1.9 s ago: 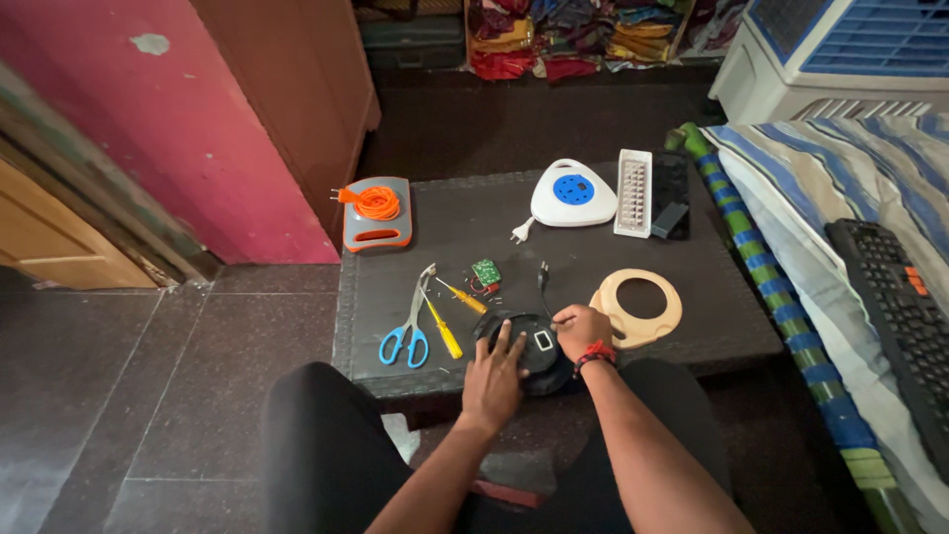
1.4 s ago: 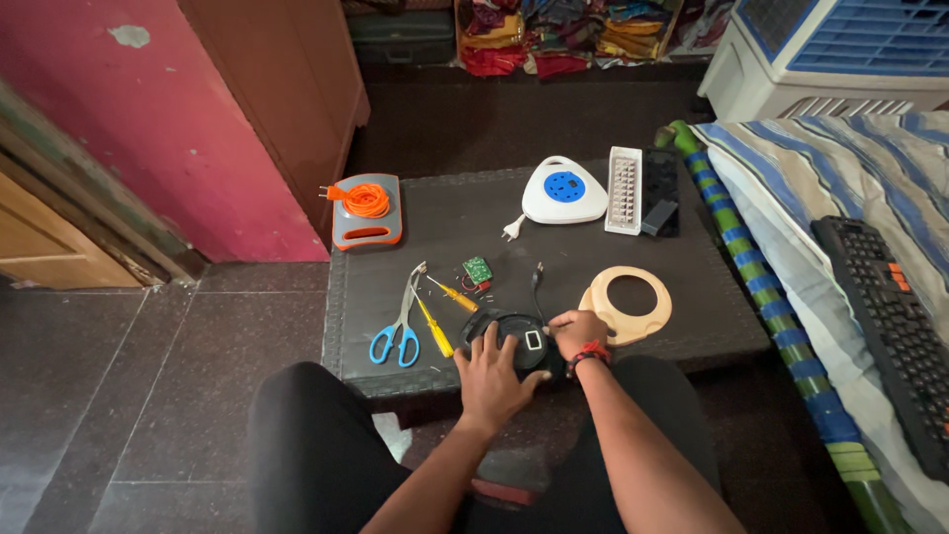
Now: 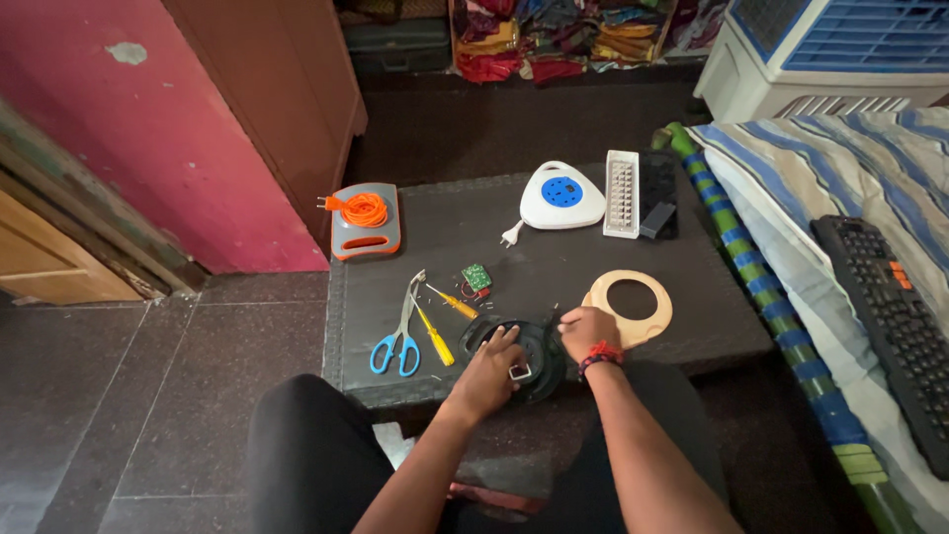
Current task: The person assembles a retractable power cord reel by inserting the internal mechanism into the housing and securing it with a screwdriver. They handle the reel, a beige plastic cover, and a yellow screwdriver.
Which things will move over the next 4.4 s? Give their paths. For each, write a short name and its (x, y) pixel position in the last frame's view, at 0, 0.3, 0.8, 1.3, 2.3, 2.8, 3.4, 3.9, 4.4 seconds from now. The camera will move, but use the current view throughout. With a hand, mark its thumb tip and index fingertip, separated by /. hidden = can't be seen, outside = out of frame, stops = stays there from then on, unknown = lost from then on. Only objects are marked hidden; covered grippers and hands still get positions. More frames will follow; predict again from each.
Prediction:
black cord reel: (529, 362) (520, 361) (509, 360) (511, 355) (515, 347) (511, 352) (519, 356) stops
beige plastic cover: (627, 309) (620, 307) (606, 287) (481, 307) (509, 346) (506, 353) stops
left hand: (514, 390)/(521, 364) (508, 378)/(505, 336) (449, 372)/(466, 332) (500, 346)/(503, 334) (485, 359)/(466, 338) (481, 370)/(457, 348) (485, 373)/(458, 347) (484, 375)/(475, 352) (485, 370)/(469, 348)
right hand: (563, 328)/(565, 324) (587, 344)/(604, 335) (563, 302)/(577, 298) (466, 333)/(478, 331) (535, 335)/(548, 334) (532, 336)/(543, 325) (540, 336)/(547, 326) (535, 351)/(547, 349) (537, 347)/(547, 349)

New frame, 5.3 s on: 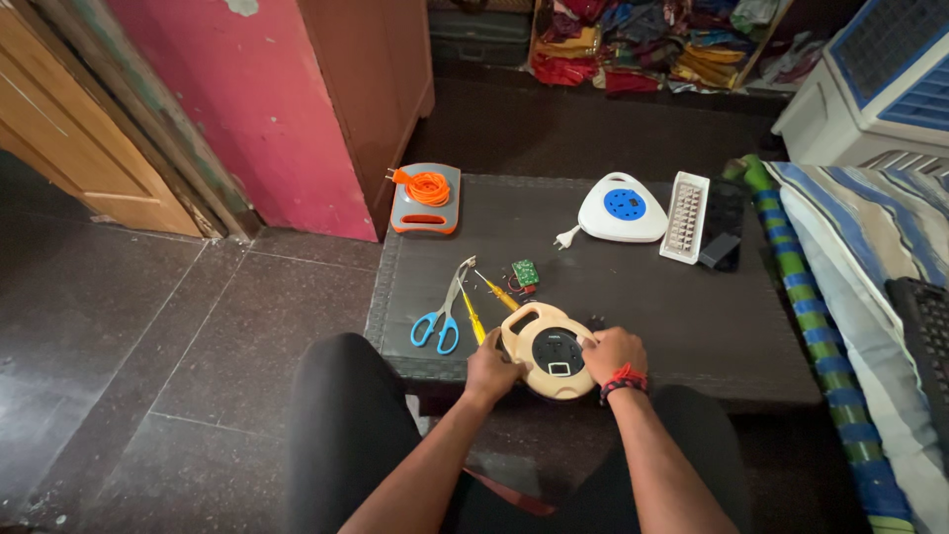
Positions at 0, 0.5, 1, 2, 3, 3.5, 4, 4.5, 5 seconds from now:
black cord reel: (558, 353) (555, 353) (554, 354) (554, 352) (550, 336) (522, 340) (503, 341) (493, 355) (521, 346)
beige plastic cover: (552, 350) (550, 352) (548, 353) (548, 350) (545, 333) (521, 336) (497, 336) (485, 349) (515, 340)
left hand: (528, 367)/(501, 330) (518, 352)/(500, 333) (516, 351)/(503, 333) (517, 345)/(509, 348) (501, 317)/(501, 320) (477, 306)/(493, 308) (482, 293)/(502, 315) (484, 291)/(508, 292) (487, 291)/(517, 288)
right hand: (584, 338)/(589, 337) (587, 342)/(588, 341) (583, 342)/(590, 343) (586, 343)/(598, 346) (585, 329)/(573, 328) (556, 340)/(548, 331) (558, 345)/(551, 339) (573, 353)/(559, 351) (588, 346)/(575, 339)

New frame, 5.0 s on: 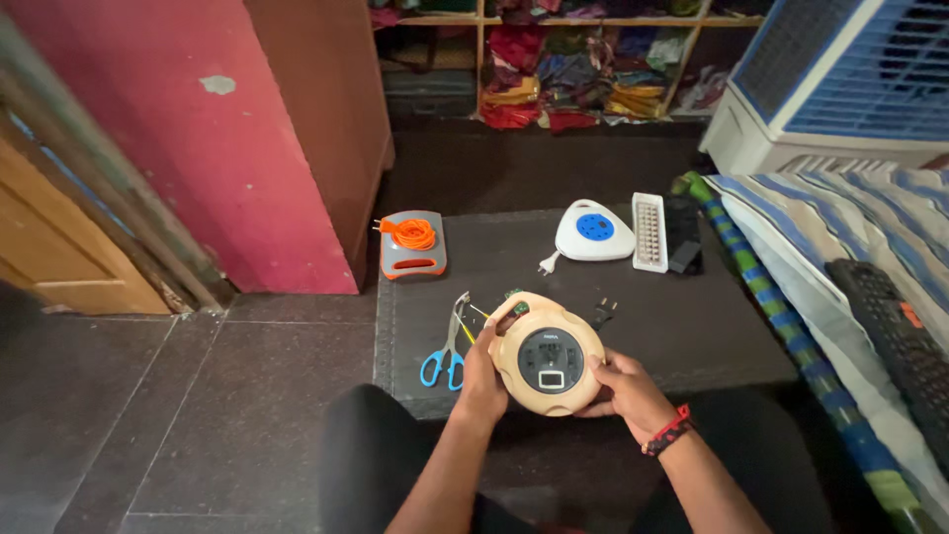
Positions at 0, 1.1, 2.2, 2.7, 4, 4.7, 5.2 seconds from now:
black cord reel: (550, 359) (594, 336) (609, 317) stops
beige plastic cover: (547, 353) (583, 361) (580, 344) stops
long yellow screwdriver: (467, 331) (467, 331) (467, 331) (477, 364) (529, 333) (580, 316) (622, 307)
left hand: (490, 320)/(517, 314) (552, 369)/(555, 327) (471, 398)/(461, 394) (468, 399)/(469, 392) (498, 421)/(480, 365) (482, 366)/(469, 341) (488, 357)/(464, 320)
right hand: (593, 357)/(578, 353) (616, 339)/(601, 350) (500, 373)/(504, 366) (496, 373)/(499, 372) (560, 353)/(540, 366) (584, 361)/(565, 363) (616, 343)/(603, 346)

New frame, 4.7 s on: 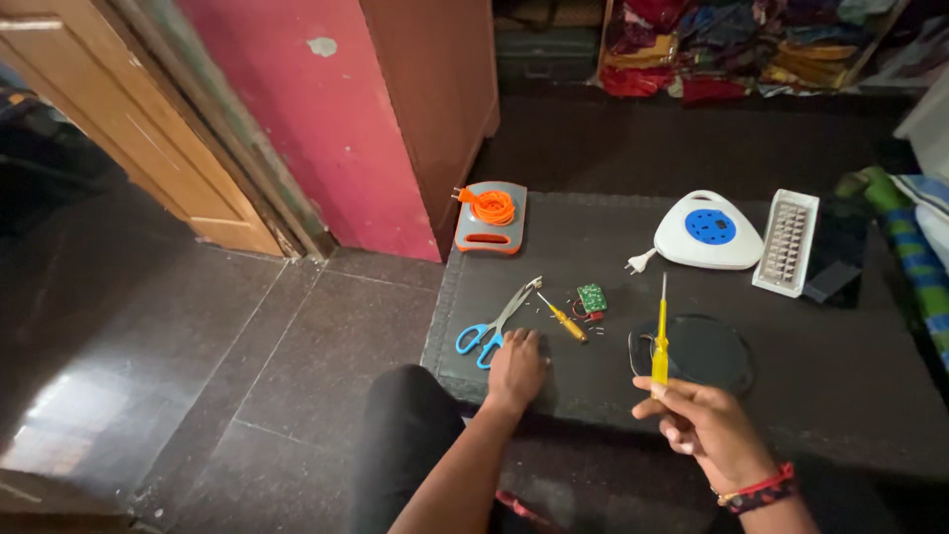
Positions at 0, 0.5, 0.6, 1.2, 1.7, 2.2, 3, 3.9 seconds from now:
long yellow screwdriver: (661, 338) (731, 330) (735, 329) (698, 312) (664, 314) (661, 306) (677, 306) (697, 308)
short amber screwdriver: (565, 320) (565, 320) (565, 320) (574, 319) (594, 332) stops
left hand: (547, 362)/(538, 332) (555, 353)/(537, 308) (555, 352)/(539, 311) (564, 362)/(567, 325) (577, 371)/(576, 330) (551, 348)/(549, 316) (547, 338)/(552, 332) (561, 339)/(556, 333)
right hand: (661, 387)/(638, 383) (711, 372)/(694, 371) (712, 370)/(697, 370) (680, 361)/(669, 359) (661, 364)/(651, 360) (657, 356)/(650, 352) (669, 357)/(655, 347) (680, 357)/(666, 348)

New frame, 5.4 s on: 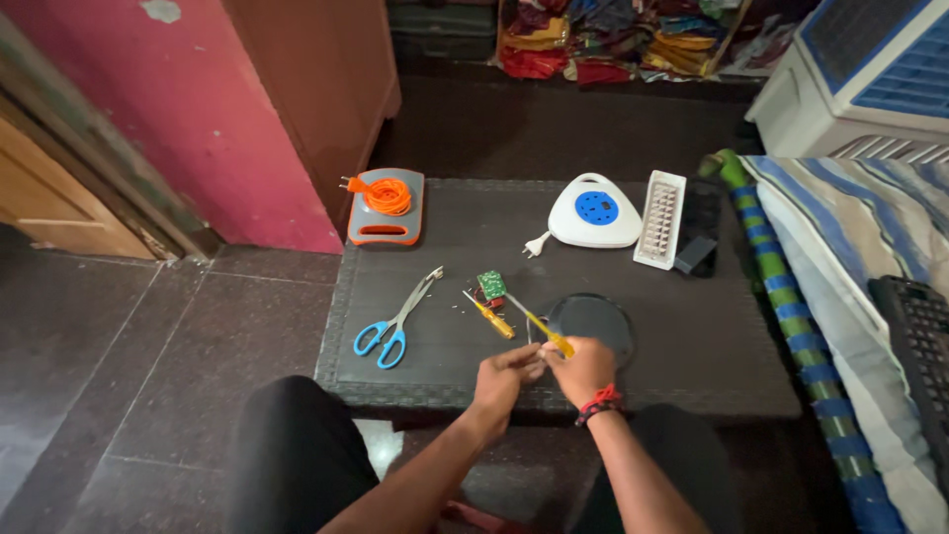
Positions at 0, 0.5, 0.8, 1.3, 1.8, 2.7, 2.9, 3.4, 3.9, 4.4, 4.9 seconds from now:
black cord reel: (589, 326) (589, 326) (589, 326) (589, 326) (589, 326) (589, 326) (589, 326) (585, 326) (566, 317) (539, 420) (545, 479)
beige plastic cover: hidden hidden hidden (548, 361) (548, 361) (548, 361) (548, 361) (559, 360) (517, 296) (507, 337) (491, 398)
long yellow screwdriver: (543, 326) (552, 327) (525, 326) (603, 296) (595, 304) (595, 314) (622, 304) (667, 317) (651, 314) (641, 316) (550, 356)
short amber screwdriver: (492, 317) (477, 308) (474, 310) (474, 322) stops
left hand: (530, 368)/(536, 347) (493, 359)/(495, 342) (488, 364)/(485, 342) (508, 328)/(509, 323) (507, 325)/(508, 325) (542, 339)/(543, 333) (537, 340)/(530, 316) (547, 324)/(520, 308) (549, 312)/(534, 305) (480, 366)/(487, 357) (510, 395)/(512, 395)
right hand: (541, 350)/(551, 343) (543, 347)/(546, 347) (522, 342)/(535, 345) (587, 319)/(584, 320) (583, 324)/(577, 348) (557, 337)/(575, 342) (579, 331)/(591, 334) (619, 325)/(630, 334) (601, 333)/(612, 332) (589, 336)/(594, 346) (537, 388)/(547, 383)

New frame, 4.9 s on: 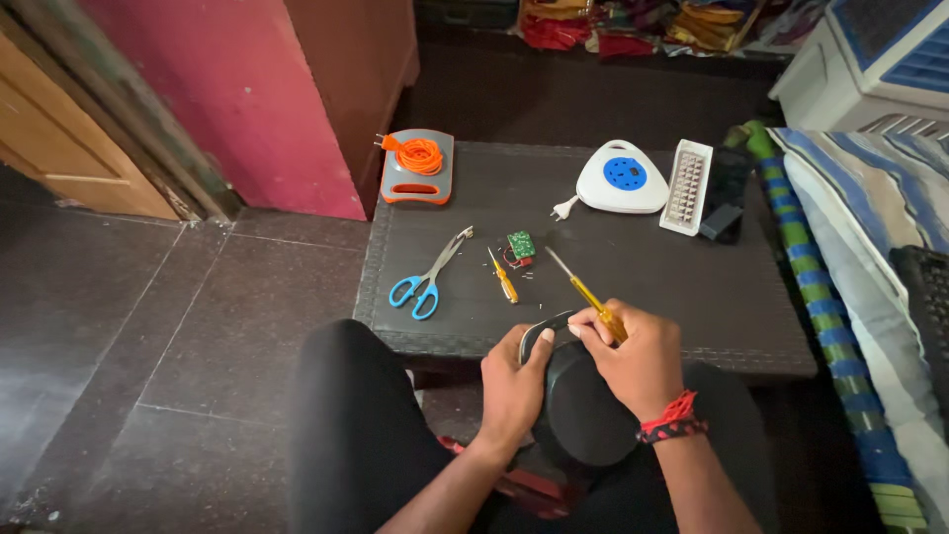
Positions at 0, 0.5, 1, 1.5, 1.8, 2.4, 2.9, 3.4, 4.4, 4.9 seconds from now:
black cord reel: (583, 405) (583, 400) (578, 405) (574, 405) (575, 404) (578, 408) (581, 415) (554, 377) (482, 325) (600, 415)
long yellow screwdriver: (589, 295) (580, 292) (570, 298) (567, 298) (572, 295) (572, 295) (583, 283) (607, 268) (572, 295) (572, 295)
short amber screwdriver: (504, 279) (504, 279) (504, 279) (504, 279) (504, 279) (504, 279) (504, 279) (504, 279) (506, 250) (705, 277)
left hand: (547, 332)/(548, 335) (551, 330)/(549, 329) (549, 333)/(550, 333) (552, 337)/(554, 330) (554, 335)/(554, 330) (558, 337)/(559, 336) (555, 335)/(557, 350) (509, 311)/(521, 318) (416, 284)/(435, 285) (554, 336)/(569, 339)
right hand: (575, 325)/(585, 320) (567, 319)/(589, 326) (570, 324)/(580, 319) (568, 321)/(580, 323) (568, 323)/(582, 324) (569, 325)/(586, 325) (567, 331)/(580, 319) (604, 291)/(599, 301) (508, 262)/(513, 248) (722, 301)/(719, 282)

